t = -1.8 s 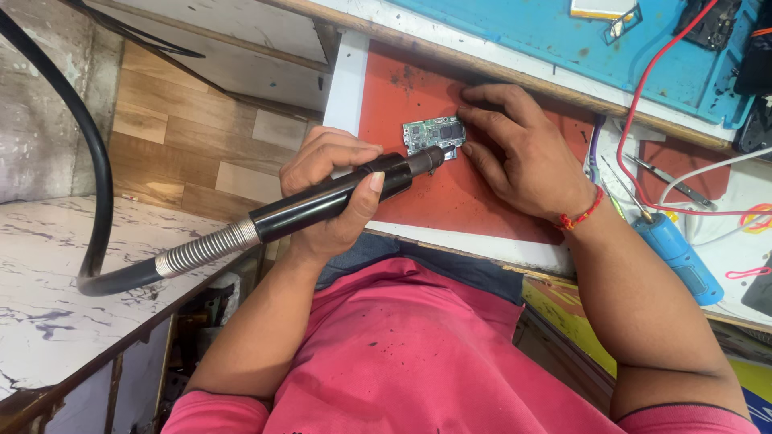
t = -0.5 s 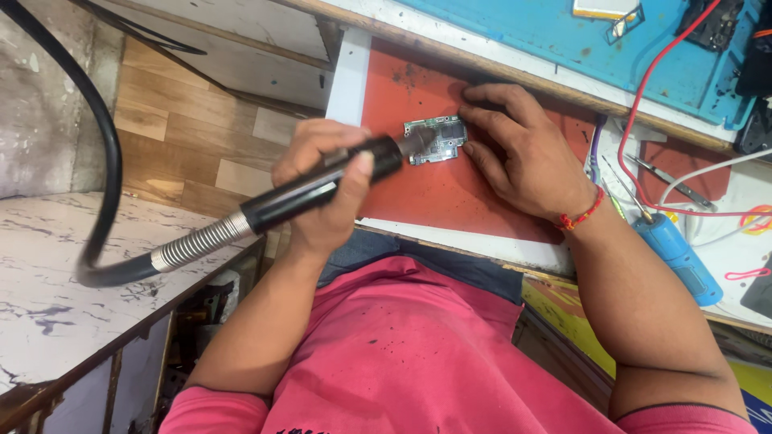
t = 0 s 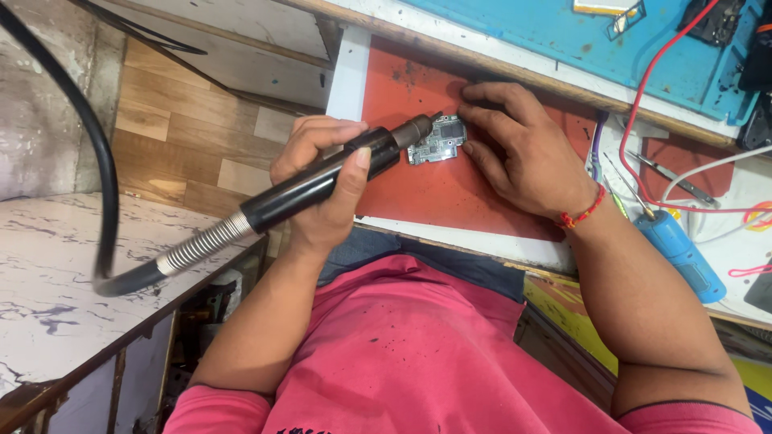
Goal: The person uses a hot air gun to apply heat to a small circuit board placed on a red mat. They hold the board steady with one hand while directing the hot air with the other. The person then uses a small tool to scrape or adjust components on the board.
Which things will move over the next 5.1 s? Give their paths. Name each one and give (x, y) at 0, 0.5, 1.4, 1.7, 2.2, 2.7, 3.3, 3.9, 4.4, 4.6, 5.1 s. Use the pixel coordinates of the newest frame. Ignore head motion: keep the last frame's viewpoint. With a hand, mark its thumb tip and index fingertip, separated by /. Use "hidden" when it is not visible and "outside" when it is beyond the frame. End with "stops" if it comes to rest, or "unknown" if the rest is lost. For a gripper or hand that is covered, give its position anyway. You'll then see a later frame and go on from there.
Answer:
left hand: (364, 152)/(354, 132) (381, 161)/(371, 136) (363, 157)/(357, 140) (365, 156)/(355, 138) (376, 165)/(365, 149) (379, 172)/(368, 152) (375, 163)/(364, 145) (369, 155)/(359, 138) (369, 155)/(361, 138) (358, 142)/(350, 127) (363, 153)/(357, 139)

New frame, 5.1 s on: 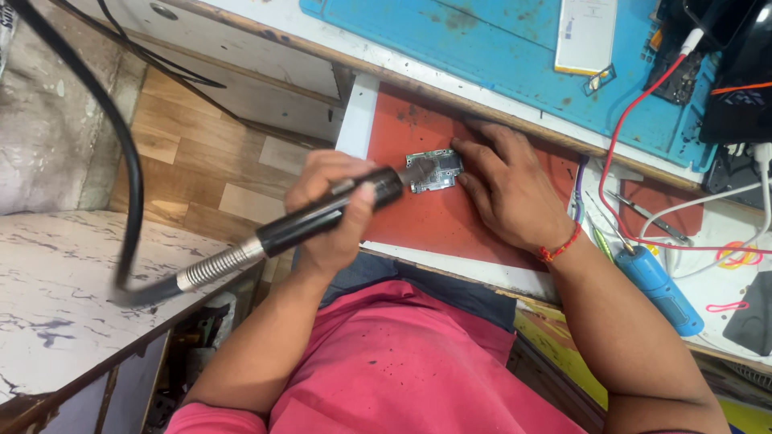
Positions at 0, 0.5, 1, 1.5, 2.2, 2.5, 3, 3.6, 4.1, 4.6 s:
black hot air gun: (323, 213) (320, 213) (329, 214) (332, 222) (331, 230) (321, 221) (332, 219) stops
left hand: (367, 186)/(363, 172) (367, 187)/(360, 173) (378, 194)/(369, 178) (383, 202)/(375, 183) (388, 212)/(382, 196) (371, 196)/(364, 181) (385, 198)/(377, 176) (381, 206)/(374, 185) (388, 208)/(379, 189) (389, 209)/(381, 188)

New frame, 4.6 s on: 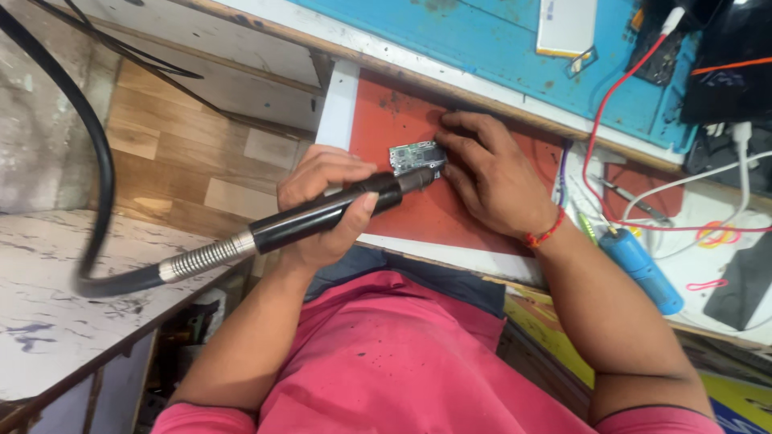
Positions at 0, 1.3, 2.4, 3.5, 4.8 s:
black hot air gun: (318, 215) (311, 213) (307, 202) (322, 217) (300, 194)
left hand: (376, 200)/(367, 179) (360, 188)/(349, 174) (354, 178)/(347, 164) (376, 198)/(364, 181) (344, 166)/(335, 154)

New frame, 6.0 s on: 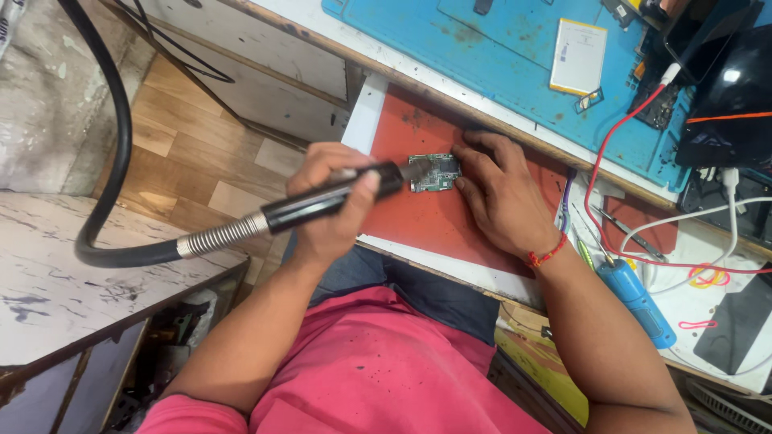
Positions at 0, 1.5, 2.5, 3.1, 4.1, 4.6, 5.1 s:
left hand: (372, 177)/(364, 164) (385, 188)/(375, 174) (360, 167)/(352, 154) (367, 173)/(356, 154) (370, 179)/(360, 165) (377, 185)/(367, 170) (384, 191)/(375, 172)

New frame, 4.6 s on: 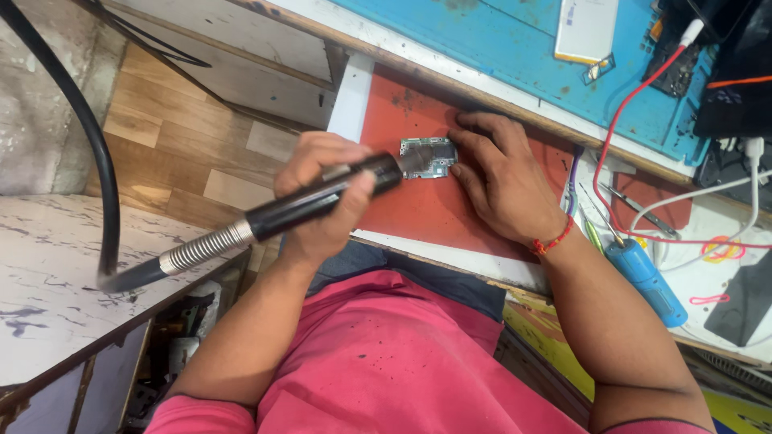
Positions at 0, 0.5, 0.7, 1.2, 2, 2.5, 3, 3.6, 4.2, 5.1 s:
black hot air gun: (316, 200) (326, 202) (316, 196) (320, 207) (336, 219) (333, 223) (334, 220) (333, 217) (326, 210) (318, 205)
left hand: (372, 179)/(360, 163) (380, 185)/(369, 164) (370, 175)/(360, 161) (368, 178)/(358, 165) (397, 207)/(382, 182) (390, 204)/(376, 183) (387, 203)/(376, 185) (388, 199)/(376, 183) (377, 185)/(365, 169) (371, 177)/(359, 164)

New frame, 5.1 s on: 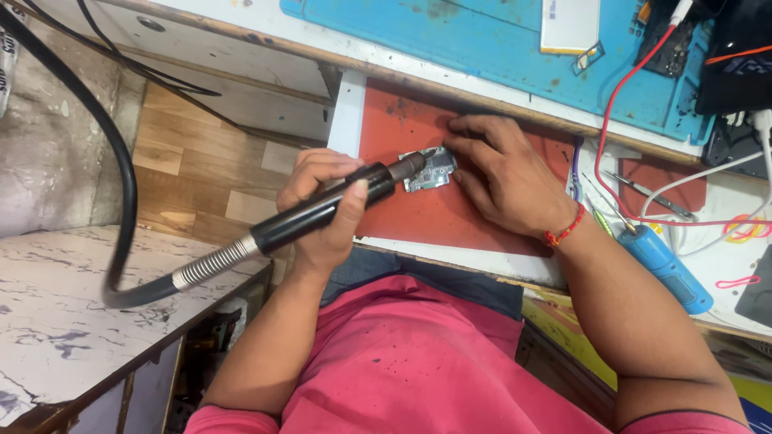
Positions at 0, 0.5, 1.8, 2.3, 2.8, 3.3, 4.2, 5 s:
black hot air gun: (316, 212) (317, 201) (316, 205) (311, 211) (319, 221) (317, 226) (326, 213) (329, 225)
left hand: (363, 182)/(352, 170) (361, 172)/(352, 161) (366, 182)/(356, 169) (360, 185)/(353, 174) (367, 195)/(360, 184) (368, 203)/(358, 189) (375, 194)/(359, 175) (384, 206)/(372, 187)
right hand: (459, 175)/(448, 139) (467, 174)/(455, 135) (460, 169)/(448, 133) (458, 164)/(448, 131) (445, 188)/(457, 141) (451, 182)/(457, 138) (454, 184)/(454, 135) (458, 176)/(451, 141)

